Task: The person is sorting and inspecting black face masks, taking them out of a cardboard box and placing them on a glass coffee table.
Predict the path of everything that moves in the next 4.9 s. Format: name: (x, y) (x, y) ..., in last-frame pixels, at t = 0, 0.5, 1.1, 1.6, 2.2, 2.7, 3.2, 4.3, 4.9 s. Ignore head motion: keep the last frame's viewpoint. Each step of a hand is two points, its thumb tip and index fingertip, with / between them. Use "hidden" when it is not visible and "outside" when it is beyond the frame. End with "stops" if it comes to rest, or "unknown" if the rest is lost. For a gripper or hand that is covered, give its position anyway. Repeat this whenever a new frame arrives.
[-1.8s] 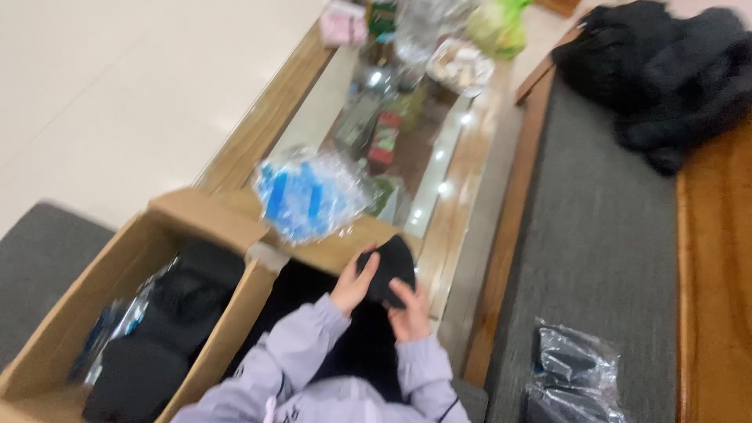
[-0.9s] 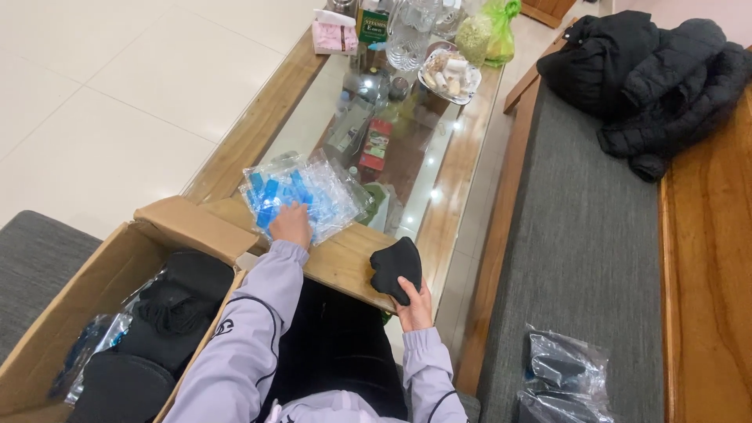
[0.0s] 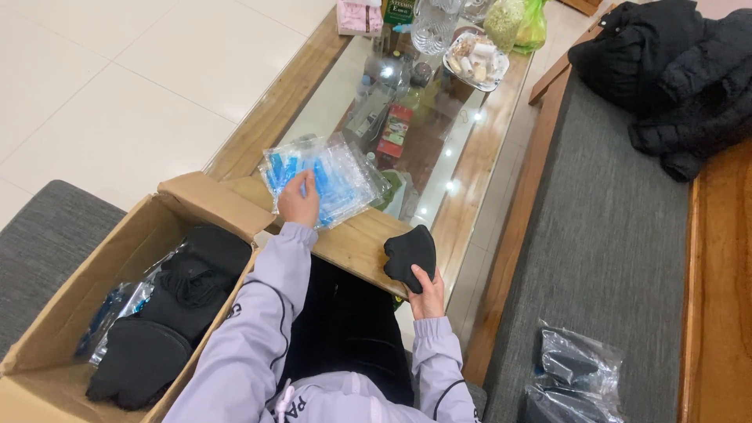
small stack of black face masks: (410, 257) (444, 269) (400, 275) (403, 267) (419, 268) (397, 276) (398, 281) (409, 271) (407, 264)
clear plastic bag with blue strip: (333, 188) (371, 241) (365, 237) (390, 230) (412, 247) (382, 257) (392, 277) (405, 270) (406, 264)
left hand: (312, 175)/(310, 173) (382, 264)/(377, 242) (375, 250)/(376, 248) (396, 264)/(398, 249) (385, 270)/(350, 229) (388, 270)/(379, 261) (368, 261)/(370, 237) (374, 276)/(379, 240) (394, 271)/(401, 250)
right hand: (409, 263)/(422, 255) (442, 276)/(457, 269) (398, 282)/(411, 264) (398, 276)/(412, 255) (423, 269)/(431, 259) (406, 284)/(417, 263) (415, 288)/(423, 268) (410, 287)/(435, 258) (406, 281)/(429, 251)

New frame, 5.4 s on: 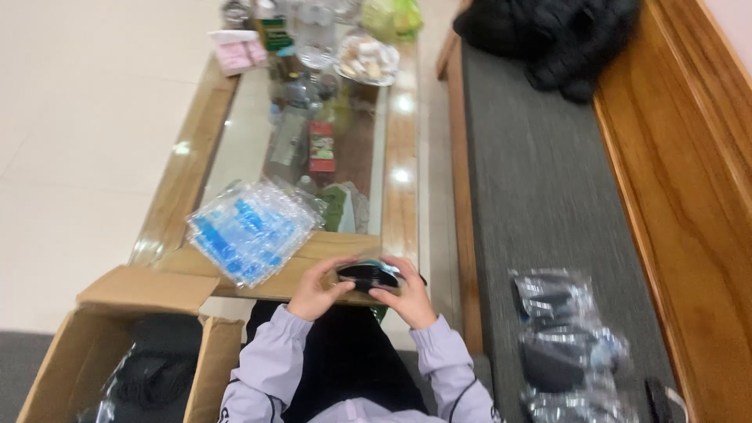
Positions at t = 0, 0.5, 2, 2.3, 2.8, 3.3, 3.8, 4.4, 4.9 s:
clear plastic bag with blue strip: (368, 275) (391, 277) (540, 395) stops
thick stack of black face masks: (155, 374) (155, 374) (155, 374) (155, 374) (155, 374) (165, 360) (166, 354) (162, 355) (102, 350)
left hand: (359, 285)/(357, 258) (360, 291)/(352, 258) (329, 338)/(330, 327) (297, 357)/(300, 342) outside/(33, 408) (161, 329)/(135, 328) (161, 326)/(136, 335) (160, 329)/(134, 329) (104, 341)/(85, 327)
right hand: (368, 295)/(382, 259) (375, 292)/(387, 270) (554, 380)/(590, 390) (360, 326)/(352, 321) (328, 339)/(321, 335) (329, 337)/(320, 333) (327, 338)/(318, 336) (328, 337)/(319, 336) (333, 336)/(325, 332)

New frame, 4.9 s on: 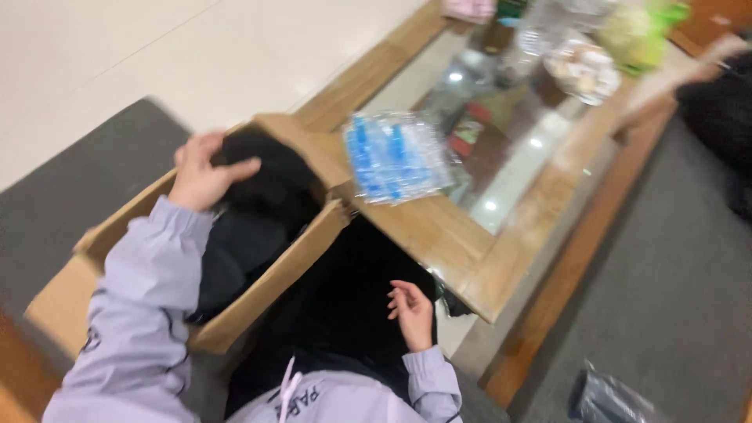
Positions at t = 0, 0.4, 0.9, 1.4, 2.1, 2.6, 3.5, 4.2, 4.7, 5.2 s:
thick stack of black face masks: (256, 168) (329, 215) (463, 265) (458, 261) (451, 257) (438, 249) (405, 246) (401, 250) (382, 248) (385, 249)
single black face mask: hidden hidden hidden hidden hidden hidden hidden (425, 253) (487, 265) (490, 264)
left hand: (256, 163)/(248, 144) (331, 225)/(328, 199) (455, 274)/(479, 253) (439, 262)/(466, 247) (450, 274)/(452, 263) (409, 288)/(412, 274) (419, 263)/(416, 259) (418, 272)/(407, 252) (395, 267)/(388, 244) (394, 267)/(396, 255)
right hand: (398, 291)/(392, 283) (405, 293)/(408, 276) (466, 280)/(481, 257) (462, 280)/(469, 256) (464, 277)/(472, 261) (450, 268)/(463, 254) (427, 273)/(449, 252) (443, 269)/(442, 275) (490, 281)/(498, 282) (483, 280)/(500, 272)

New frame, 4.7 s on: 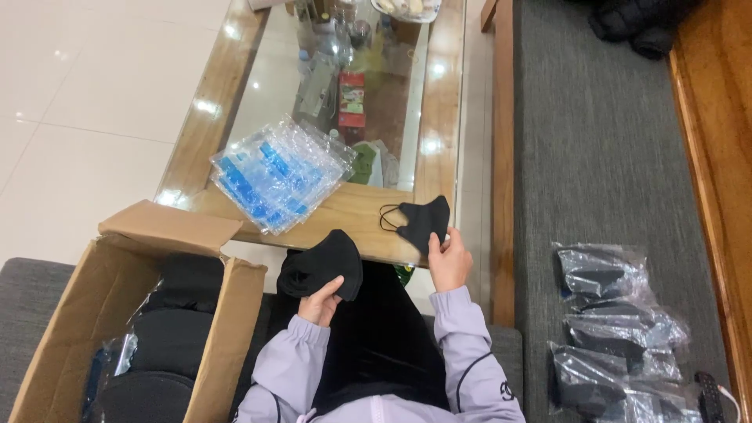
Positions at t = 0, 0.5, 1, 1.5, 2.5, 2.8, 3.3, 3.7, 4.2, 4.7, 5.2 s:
single black face mask: hidden hidden hidden hidden (363, 261) (424, 222) stops
left hand: (343, 277)/(327, 258) (341, 278)/(340, 264) (343, 277)/(341, 264) (345, 277)/(342, 261) (350, 279)/(337, 263) (349, 279)/(335, 261) (342, 280)/(333, 259) (347, 269)/(342, 250) (350, 270)/(346, 254) stops
right hand: (434, 235)/(443, 231) (426, 239)/(437, 223) (373, 259)/(377, 239) (354, 270)/(358, 250) (386, 252)/(391, 246) (437, 233)/(438, 232) (437, 234)/(457, 219) (432, 238)/(443, 225) (358, 270)/(368, 240) (358, 269)/(364, 239) (353, 254)/(356, 220)

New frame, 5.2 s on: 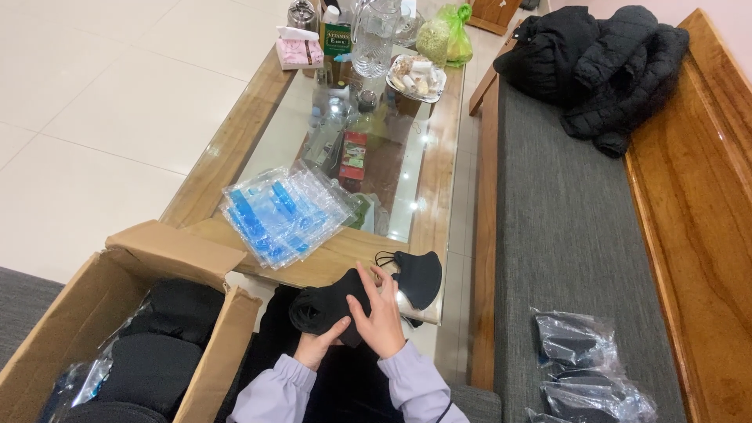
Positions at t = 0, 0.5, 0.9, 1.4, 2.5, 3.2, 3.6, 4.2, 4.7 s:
single black face mask: hidden hidden (336, 304) (416, 271) (417, 274) stops
right hand: (351, 296)/(358, 263) (351, 292)/(353, 288) (356, 311)/(354, 305) (424, 292)/(425, 290) (420, 295)/(429, 281) (354, 316)/(366, 287) (358, 297)/(362, 269) (352, 300)/(355, 295) (365, 312)/(362, 303)

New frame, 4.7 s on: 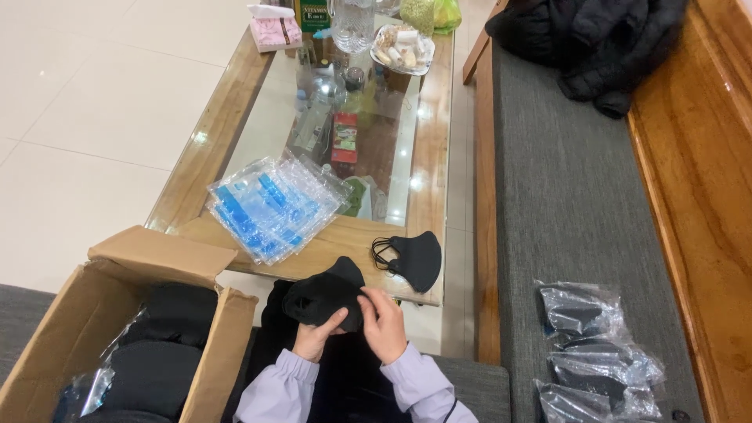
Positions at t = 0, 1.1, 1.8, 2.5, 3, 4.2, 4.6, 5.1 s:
thick stack of black face masks: (323, 295) (319, 294) (320, 295) (333, 296) (339, 309) (332, 294) (320, 290) (312, 288)
single black face mask: (336, 300) (413, 258) (415, 255) (415, 254) (415, 254) (415, 254) (415, 254) hidden
single black face mask: hidden hidden hidden hidden hidden (346, 296) (369, 286) (415, 256)
left hand: (344, 312)/(338, 295) (340, 307)/(328, 288) (339, 307)/(328, 293) (351, 307)/(348, 294) (356, 319)/(352, 308) (356, 310)/(348, 293) (348, 307)/(325, 296) (342, 302)/(317, 293)
right hand: (362, 298)/(359, 290) (421, 278)/(429, 262) (422, 278)/(429, 262) (358, 301)/(371, 265) (370, 292)/(370, 267) (367, 304)/(370, 298) (392, 283)/(388, 276) (427, 269)/(429, 268)

